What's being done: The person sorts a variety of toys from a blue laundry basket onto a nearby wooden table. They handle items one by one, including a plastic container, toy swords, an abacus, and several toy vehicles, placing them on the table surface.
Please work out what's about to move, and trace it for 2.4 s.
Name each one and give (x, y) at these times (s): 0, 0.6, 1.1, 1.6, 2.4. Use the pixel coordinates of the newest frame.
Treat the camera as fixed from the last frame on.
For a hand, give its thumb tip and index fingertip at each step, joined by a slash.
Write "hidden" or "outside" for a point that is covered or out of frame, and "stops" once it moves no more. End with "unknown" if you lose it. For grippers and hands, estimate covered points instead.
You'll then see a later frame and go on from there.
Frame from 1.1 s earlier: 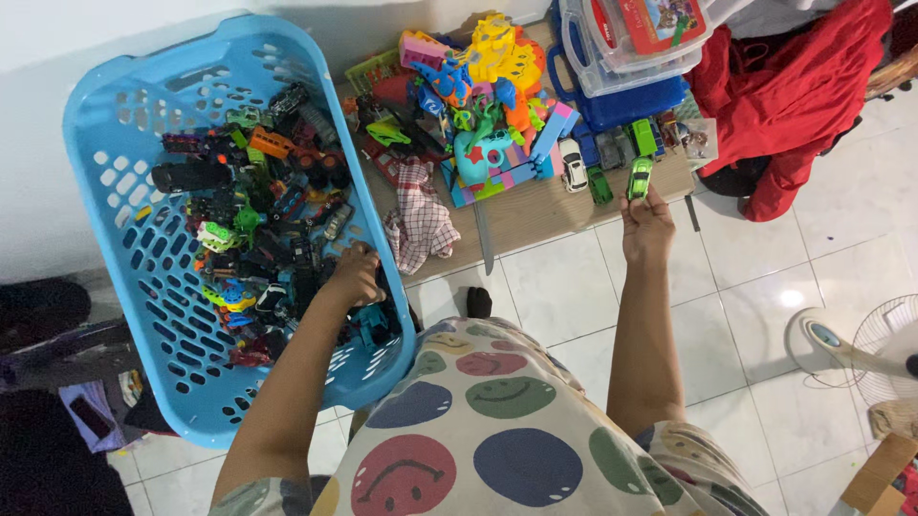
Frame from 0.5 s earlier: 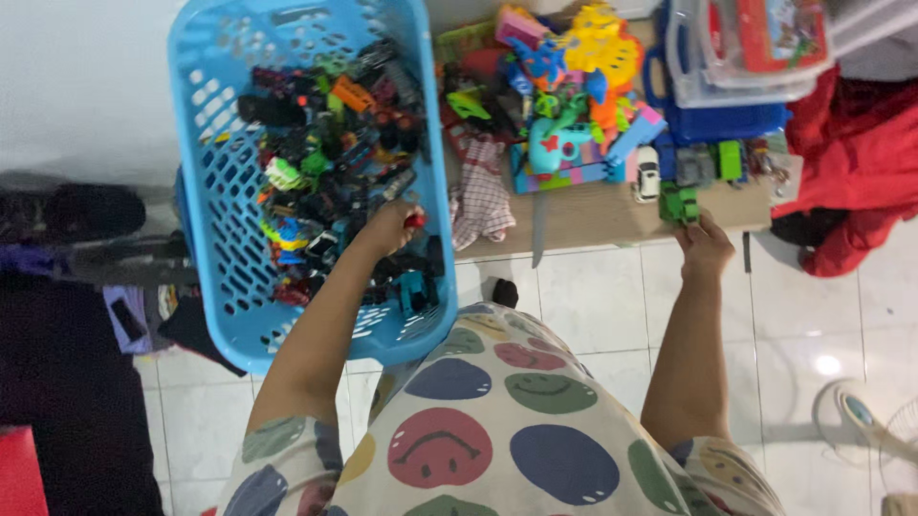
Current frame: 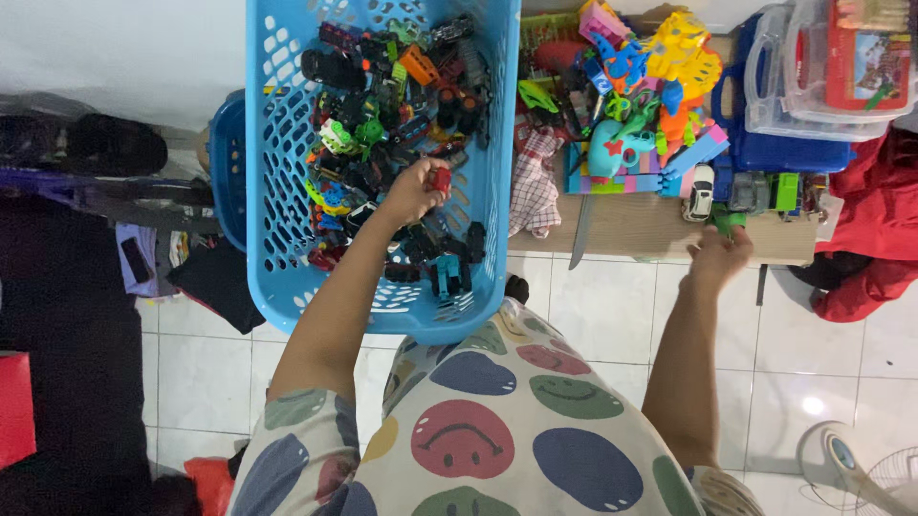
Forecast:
silver-grey toy car: (413, 129) (413, 129) (512, 211) (612, 214) (737, 227)
small black toy vehicle: (475, 241) (475, 241) (481, 240) (485, 239) (454, 210)
left hand: (441, 199)/(450, 169) (465, 176)/(451, 165) (512, 246)/(490, 222) (478, 257)/(486, 225) (449, 222)/(460, 198)
right hand: (708, 230)/(733, 226) (651, 232)/(672, 223) (523, 220)/(521, 195) (632, 203)/(617, 201) (746, 229)/(752, 226)

